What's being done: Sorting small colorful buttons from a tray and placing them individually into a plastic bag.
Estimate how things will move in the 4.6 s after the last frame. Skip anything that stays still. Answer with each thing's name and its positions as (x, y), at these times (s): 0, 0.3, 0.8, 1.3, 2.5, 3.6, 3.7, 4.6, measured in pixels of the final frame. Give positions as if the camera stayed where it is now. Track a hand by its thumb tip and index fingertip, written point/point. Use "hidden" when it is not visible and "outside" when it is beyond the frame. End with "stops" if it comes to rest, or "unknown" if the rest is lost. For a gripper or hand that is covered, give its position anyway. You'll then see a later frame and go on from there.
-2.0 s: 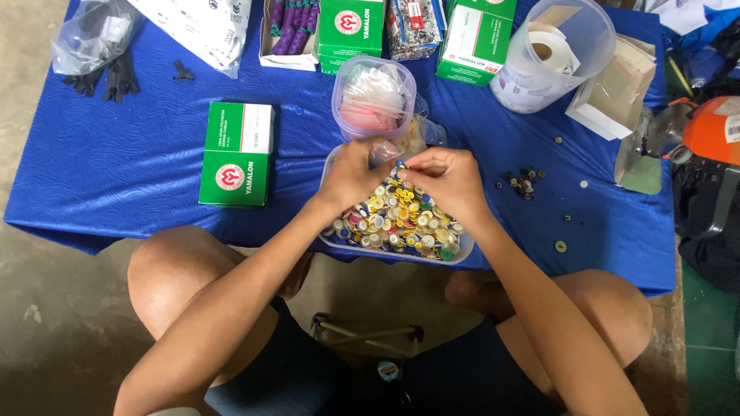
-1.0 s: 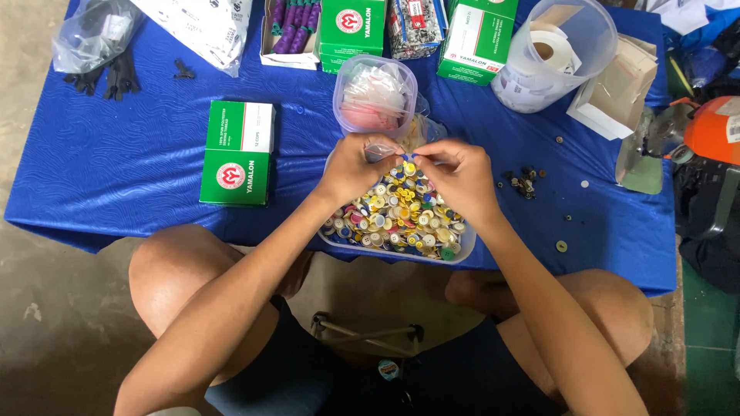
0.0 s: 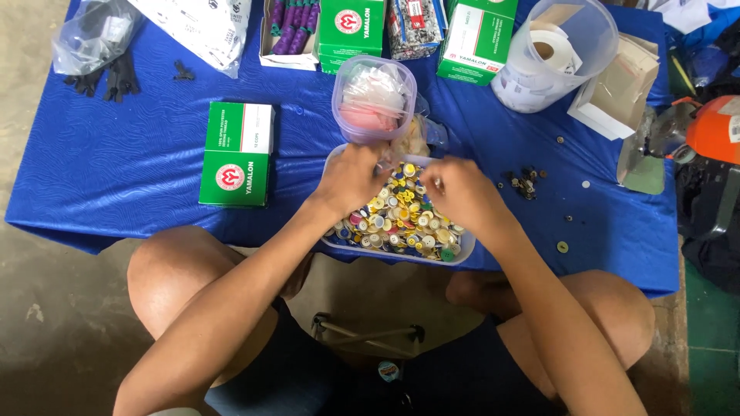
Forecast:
small clear plastic bag: (384, 164) (391, 189) (389, 182) hidden (385, 162) (386, 165) (389, 171) (392, 171)
left hand: (388, 170)/(389, 164) (395, 193)/(403, 191) (389, 187)/(397, 176) (390, 186)/(396, 181) (404, 166)/(407, 156) (401, 171)/(404, 162) (408, 177)/(408, 168) (412, 181)/(411, 166)
right hand: (428, 184)/(423, 187) (431, 195)/(425, 195) (421, 181)/(410, 180) (415, 184)/(410, 179) (411, 174)/(409, 160) (418, 164)/(409, 152) (416, 160)/(407, 148) (400, 172)/(393, 168)

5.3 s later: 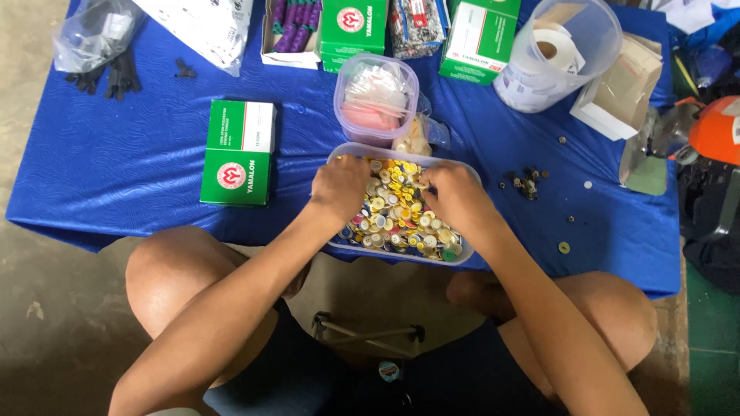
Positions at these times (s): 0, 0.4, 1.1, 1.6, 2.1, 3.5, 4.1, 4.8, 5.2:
small clear plastic bag: hidden hidden hidden hidden (385, 164) (394, 166) (390, 174) (409, 174) (409, 173)
left hand: (356, 180)/(356, 182) (386, 182)/(385, 168) (391, 195)/(403, 175) (401, 187)/(405, 185) (405, 165)/(412, 160) (417, 175)/(417, 175) (388, 180)/(398, 170) (409, 181)/(413, 169) (409, 180)/(415, 169)
right hand: (425, 193)/(422, 184) (422, 196)/(417, 187) (419, 184)/(409, 179) (414, 185)/(409, 179) (419, 171)/(414, 164) (410, 164)/(408, 160) (434, 192)/(434, 185) (442, 185)/(436, 178) (438, 181)/(432, 174)

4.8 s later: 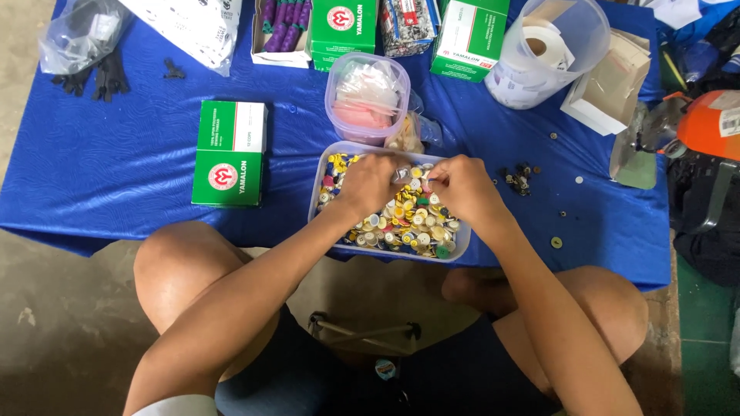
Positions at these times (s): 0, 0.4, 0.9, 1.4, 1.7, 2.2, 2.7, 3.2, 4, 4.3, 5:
small clear plastic bag: (401, 174) (401, 174) (379, 164) (381, 157) (372, 148) (377, 148) (382, 154) (388, 167) (366, 155) (372, 167) (375, 170)
small blue button: hidden hidden hidden (406, 163) (400, 161) (409, 154) (413, 147) (390, 168) hidden hidden hidden
left hand: (402, 182)/(406, 170) (402, 181)/(408, 170) (393, 174)/(402, 170) (398, 169)/(406, 164) (389, 157)/(393, 154) (398, 155)/(404, 148) (398, 157)/(400, 149) (408, 175)/(404, 173) (365, 159)/(359, 165) (362, 172)/(365, 164) (361, 176)/(368, 175)
right hand: (435, 186)/(429, 179) (431, 181)/(425, 174) (416, 170)/(407, 163) (416, 168)/(409, 159) (404, 172)/(405, 161) (406, 161)/(410, 150) (418, 151)/(421, 141) (402, 165)/(390, 162) (374, 200)/(363, 192) (392, 190)/(396, 192) (394, 191)/(395, 185)

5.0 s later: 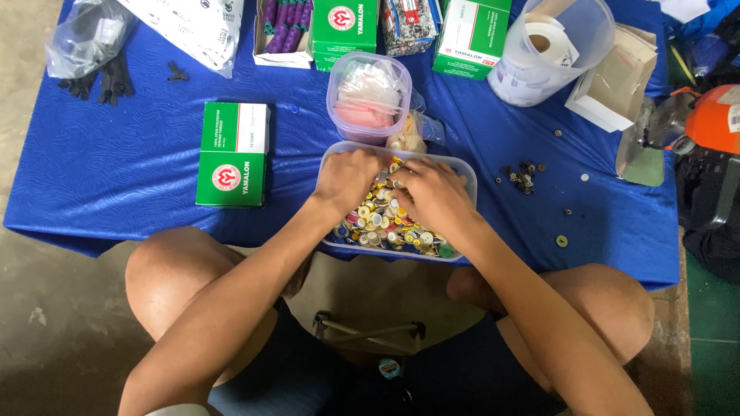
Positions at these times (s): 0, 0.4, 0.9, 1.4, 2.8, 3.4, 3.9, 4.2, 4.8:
small clear plastic bag: (378, 169) (380, 170) (376, 152) (388, 166) (387, 175) (384, 165) (385, 162) (389, 173) (377, 165)
left hand: (363, 175)/(371, 173) (377, 176)/(385, 168) (392, 164)/(396, 156) (409, 174)/(403, 169) (400, 187)/(398, 174) (400, 176)/(400, 166) (395, 170)/(398, 164) (403, 180)/(405, 171) (389, 174)/(385, 164)
right hand: (397, 190)/(397, 183) (397, 181)/(395, 179) (402, 169)/(397, 159) (399, 160)/(391, 155) (403, 192)/(401, 186) (415, 180)/(404, 170) (414, 177)/(407, 164) (406, 167)/(392, 158) (420, 188)/(414, 189)

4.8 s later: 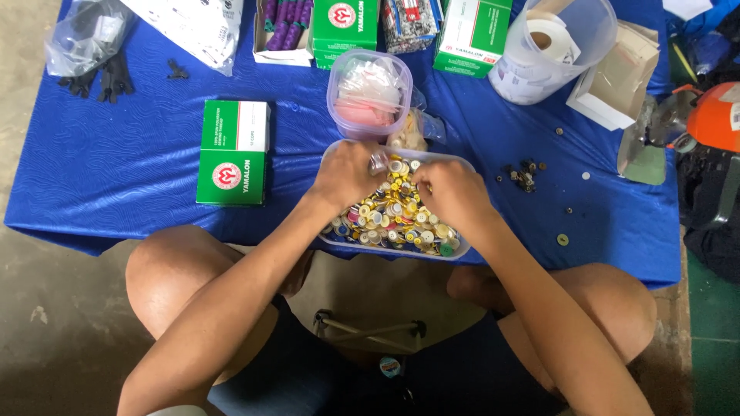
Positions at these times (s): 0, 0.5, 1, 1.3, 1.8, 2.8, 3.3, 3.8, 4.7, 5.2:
small clear plastic bag: (378, 162) (391, 184) (383, 177) (384, 175) (387, 170) (384, 163) (385, 157) (387, 158) (376, 158) (374, 177)
left hand: (390, 171)/(386, 161) (390, 191)/(401, 175) (385, 186)/(390, 169) (387, 186)/(390, 171) (397, 182)/(402, 174) (396, 174)/(405, 166) (392, 167)/(401, 157) (393, 166)/(399, 158) (375, 162)/(376, 156) (374, 192)/(370, 177)
right hand: (422, 185)/(416, 186) (417, 187)/(411, 184) (414, 185)/(409, 181) (407, 185)/(396, 180) (403, 183)/(399, 176) (406, 180)/(402, 165) (409, 173)/(402, 163) (409, 171)/(405, 160) (414, 185)/(407, 181) (407, 186)/(400, 182)

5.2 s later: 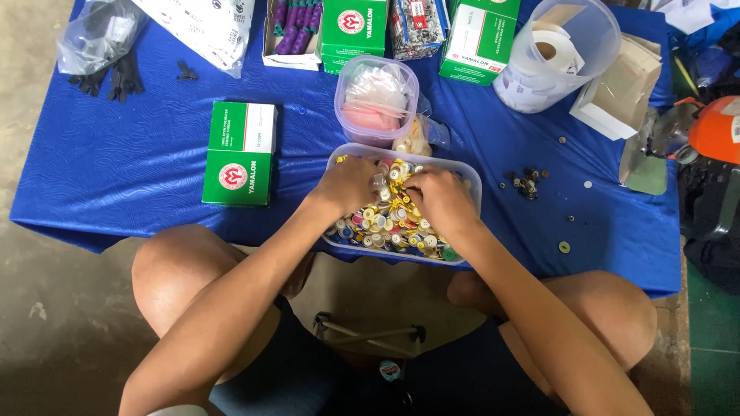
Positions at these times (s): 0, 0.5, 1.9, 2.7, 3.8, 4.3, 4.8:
small clear plastic bag: (378, 181) (381, 188) (378, 178) (385, 160) (384, 153) (388, 148) (398, 171)
small blue button: hidden hidden hidden hidden (409, 161) (423, 155) (402, 168)
left hand: (377, 197)/(374, 182) (387, 205)/(382, 187) (377, 190)/(377, 176) (395, 170)/(398, 161) (402, 161)/(408, 150) (411, 156)/(409, 145) (420, 186)/(403, 179)
right hand: (410, 191)/(404, 187) (409, 192)/(405, 189) (409, 198)/(407, 190) (410, 187)/(411, 178) (415, 166)/(412, 149) (430, 161)/(418, 141) (415, 167)/(395, 154)

